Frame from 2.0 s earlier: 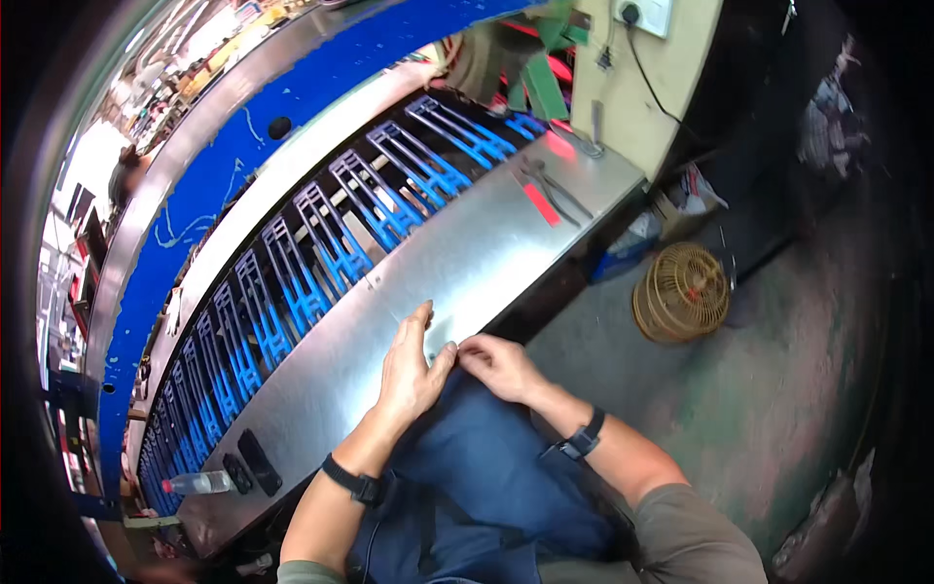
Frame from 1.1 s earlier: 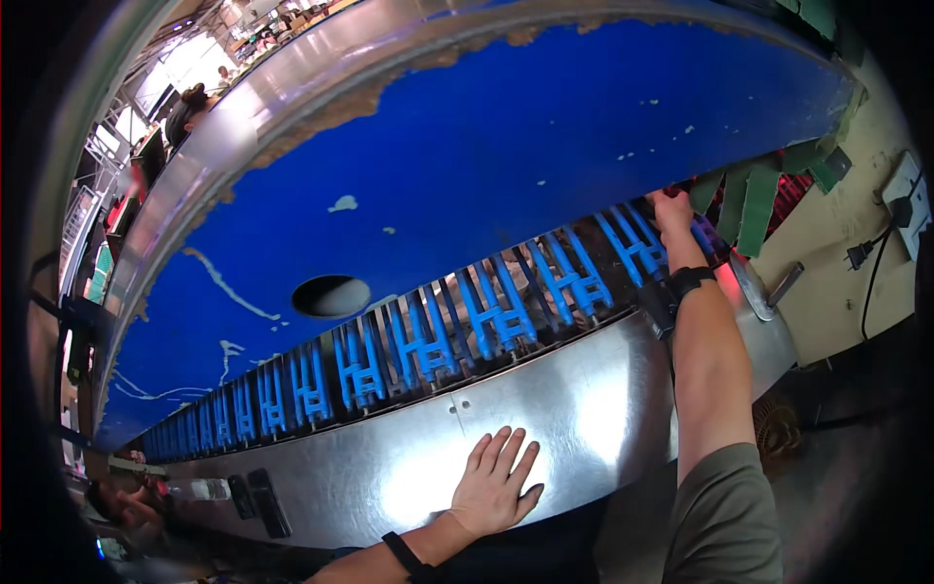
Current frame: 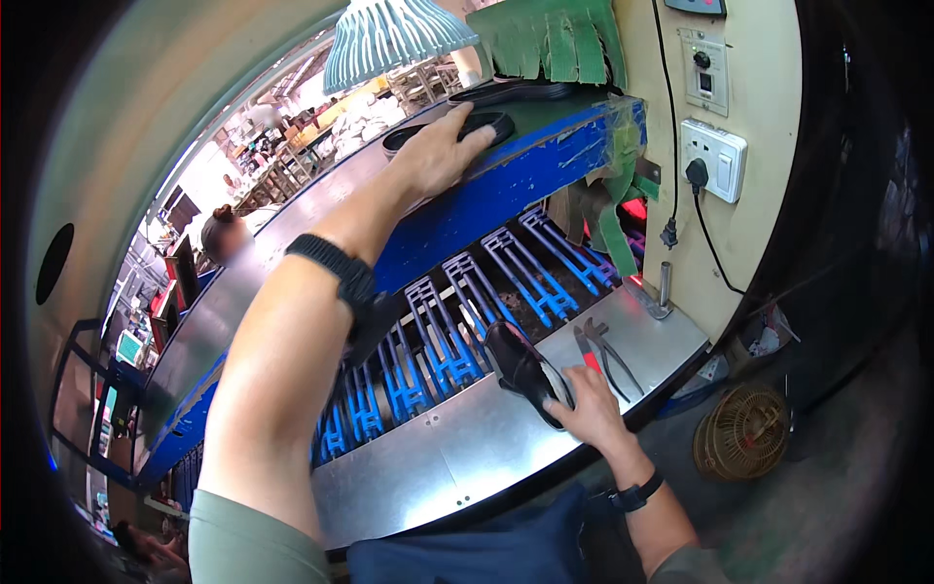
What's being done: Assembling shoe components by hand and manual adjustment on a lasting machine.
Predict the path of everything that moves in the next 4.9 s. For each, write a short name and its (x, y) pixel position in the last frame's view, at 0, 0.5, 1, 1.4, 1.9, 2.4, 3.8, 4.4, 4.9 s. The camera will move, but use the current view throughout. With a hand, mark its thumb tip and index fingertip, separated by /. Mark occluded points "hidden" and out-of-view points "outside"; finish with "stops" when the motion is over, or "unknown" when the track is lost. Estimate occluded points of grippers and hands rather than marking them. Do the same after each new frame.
black shoe upper on green last: (527, 372) (525, 369) (525, 369) (525, 369) (525, 369) (525, 369) outside outside outside
black rubber sole: (514, 92) (511, 96) (519, 82) (523, 92) (542, 87) (394, 482) outside outside outside
black rubber sole: (450, 133) (396, 171) (404, 169) (396, 172) (397, 170) (367, 193) stops
left hand: (491, 133)/(473, 116) (373, 214)/(366, 201) (388, 208)/(386, 199) (381, 210)/(383, 199) (396, 205)/(396, 194) (331, 495)/(336, 475) outside outside outside
right hand: (551, 405)/(567, 371) (563, 103)/(565, 78) (554, 108)/(562, 87) (553, 97)/(552, 61) (540, 95)/(557, 94) (498, 449)/(515, 415) outside outside outside

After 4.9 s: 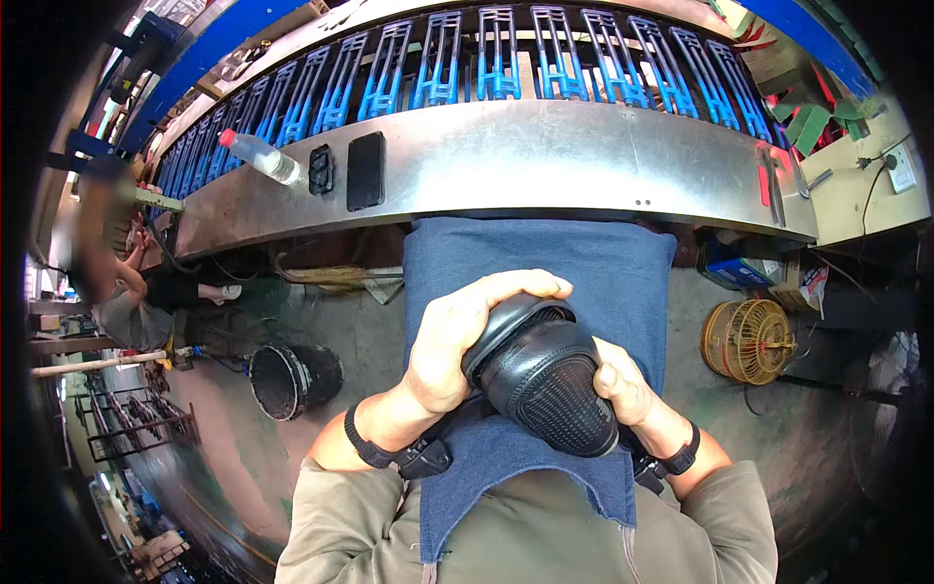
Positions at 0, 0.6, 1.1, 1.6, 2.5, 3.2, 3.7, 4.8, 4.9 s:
black shoe upper on green last: (552, 387) (541, 389) (538, 404) (551, 392) (624, 376) (602, 379) (619, 390) (471, 358) (473, 361)
black rubber sole: (508, 330) (495, 336) (492, 359) (508, 346) (583, 318) (546, 311) (592, 314) (506, 302) (509, 305)
left hand: (470, 301)/(548, 291) (460, 315)/(540, 300) (459, 355)/(534, 323) (533, 405)/(527, 315) (592, 384)/(588, 266) (567, 343)/(576, 226) (581, 349)/(599, 251) (426, 311)/(476, 257) (435, 319)/(482, 257)
right hand: (598, 373)/(543, 346) (584, 371)/(542, 354) (580, 383)/(538, 363) (587, 370)/(539, 346) (647, 317)/(582, 299) (640, 320)/(560, 312) (649, 329)/(570, 317) (534, 330)/(547, 266) (519, 334)/(528, 254)

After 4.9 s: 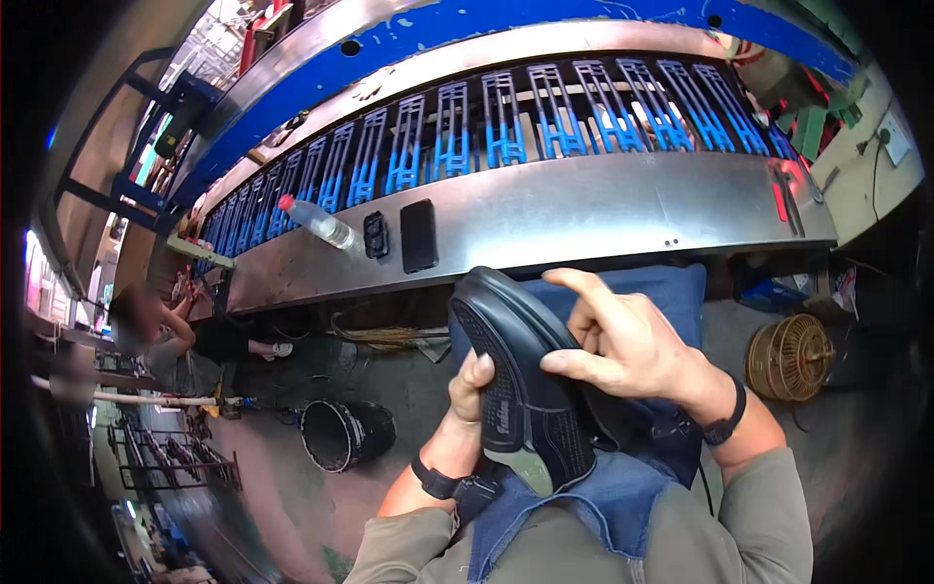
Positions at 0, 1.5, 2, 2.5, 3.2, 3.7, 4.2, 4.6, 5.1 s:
black shoe upper on green last: (522, 391) (540, 406) (587, 335) (606, 353) (599, 288) (598, 270) (607, 317) (619, 352) (589, 346)
black rubber sole: (552, 343) (562, 376) (617, 323) (606, 341) (611, 348) (606, 295) (610, 351) (617, 389) (591, 304)
left hand: (489, 357)/(527, 305) (528, 329)/(514, 285) (552, 282)/(583, 295) (580, 257)/(595, 261) (603, 398)/(604, 365) (600, 300)/(592, 281) (610, 378)/(594, 312) (600, 342)/(624, 306) (600, 372)/(544, 268)
right hand: (561, 365)/(565, 298) (574, 410)/(569, 337) (596, 411)/(555, 398) (618, 248)/(610, 262) (638, 382)/(633, 349) (614, 300)/(621, 271) (629, 358)/(599, 323) (643, 353)/(608, 337) (603, 362)/(621, 262)

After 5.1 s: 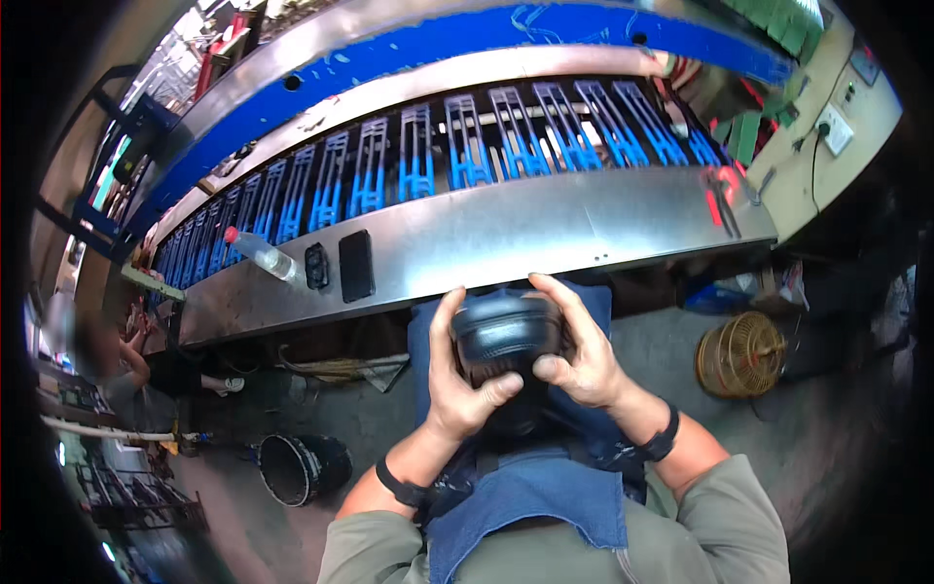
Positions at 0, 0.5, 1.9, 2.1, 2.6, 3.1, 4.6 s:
black shoe upper on green last: (511, 358) (526, 359) (520, 346) (514, 350) (509, 359) (507, 371) (501, 383)
black rubber sole: (508, 318) (529, 303) (521, 277) (515, 273) (511, 282) (505, 296) (515, 431)
left hand: (523, 381)/(461, 288) (535, 336)/(509, 279) (492, 305)/(495, 289) (435, 318)/(492, 310) (422, 330)/(489, 319) (510, 362)/(491, 330) (502, 450)/(480, 367)
right hand: (526, 372)/(536, 276) (534, 327)/(539, 269) (557, 276)/(532, 266) (578, 252)/(522, 255) (579, 264)/(522, 265) (508, 320)/(513, 287) (532, 418)/(530, 360)

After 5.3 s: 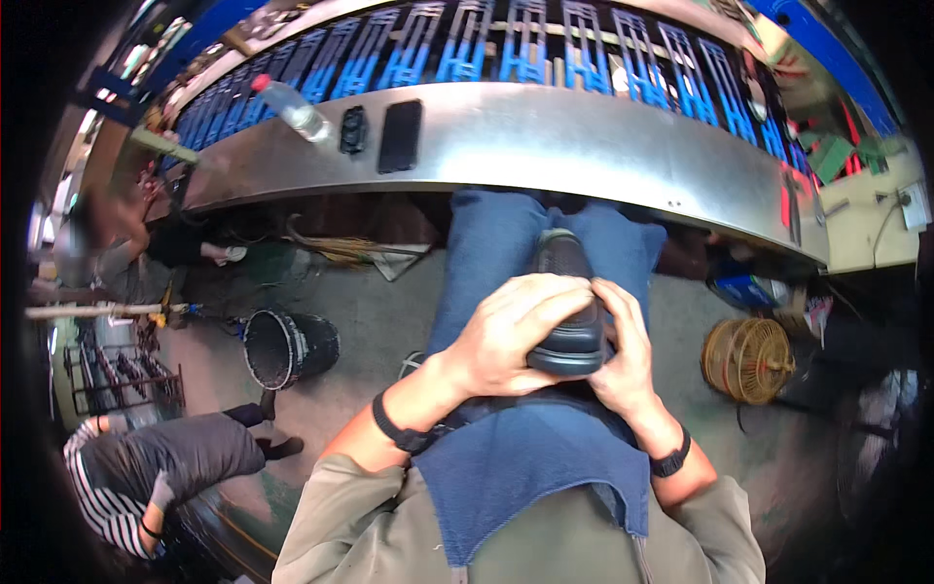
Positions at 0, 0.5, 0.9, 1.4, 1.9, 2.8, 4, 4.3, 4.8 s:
black shoe upper on green last: (565, 292) (535, 56) (452, 61) hidden hidden (460, 12) stops
black rubber sole: (566, 359) outside hidden hidden hidden hidden (485, 17) stops
black rubber sole: hidden hidden hidden hidden hidden (499, 290) (568, 291) (570, 285) (573, 297)
black shoe upper on green last: (769, 99) (769, 99) (749, 111) (762, 113) (726, 183) (650, 337) (616, 351) stops
left hand: (575, 374)/(586, 294) (550, 13)/(520, 2) (454, 60)/(454, 36) (728, 11)/outside (735, 8)/outside (463, 183)/(518, 194) (548, 244)/(600, 266) (543, 234)/(600, 267) (552, 262)/(600, 279)
right hand: (576, 344)/(598, 282) (660, 240)/(665, 213) (744, 123)/(763, 119) (767, 132)/(756, 143) (690, 244)/(725, 223) (685, 326)/(632, 312) (639, 363)/(571, 354) (635, 355)/(572, 349) (630, 358)/(573, 349)

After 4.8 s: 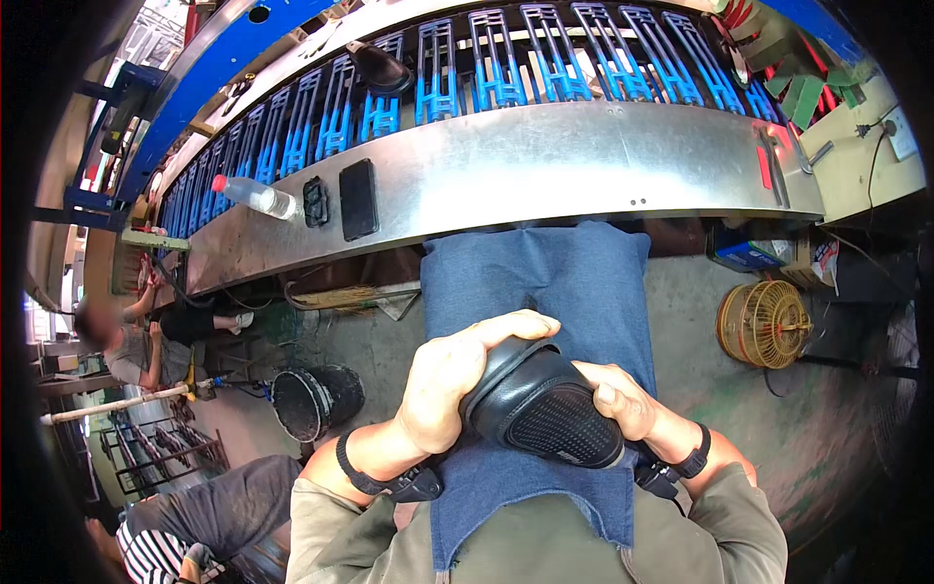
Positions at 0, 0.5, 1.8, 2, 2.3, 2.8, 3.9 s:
black rubber sole: (499, 371) (503, 394) (598, 326) (589, 331) (595, 321) (626, 339) (514, 328)
black shoe upper on green last: (550, 412) (552, 428) (640, 379) (634, 376) (633, 385) (655, 384) (485, 381)
left hand: (467, 350)/(540, 333) (473, 386)/(542, 355) (585, 377)/(601, 281) (609, 385)/(608, 277) (594, 349)/(603, 285) (630, 416)/(642, 304) (432, 344)/(488, 277)
right hand: (594, 392)/(547, 384) (597, 407)/(548, 397) (671, 333)/(607, 323) (662, 331)/(598, 322) (659, 341)/(601, 331) (667, 329)/(610, 315) (511, 360)/(507, 262)

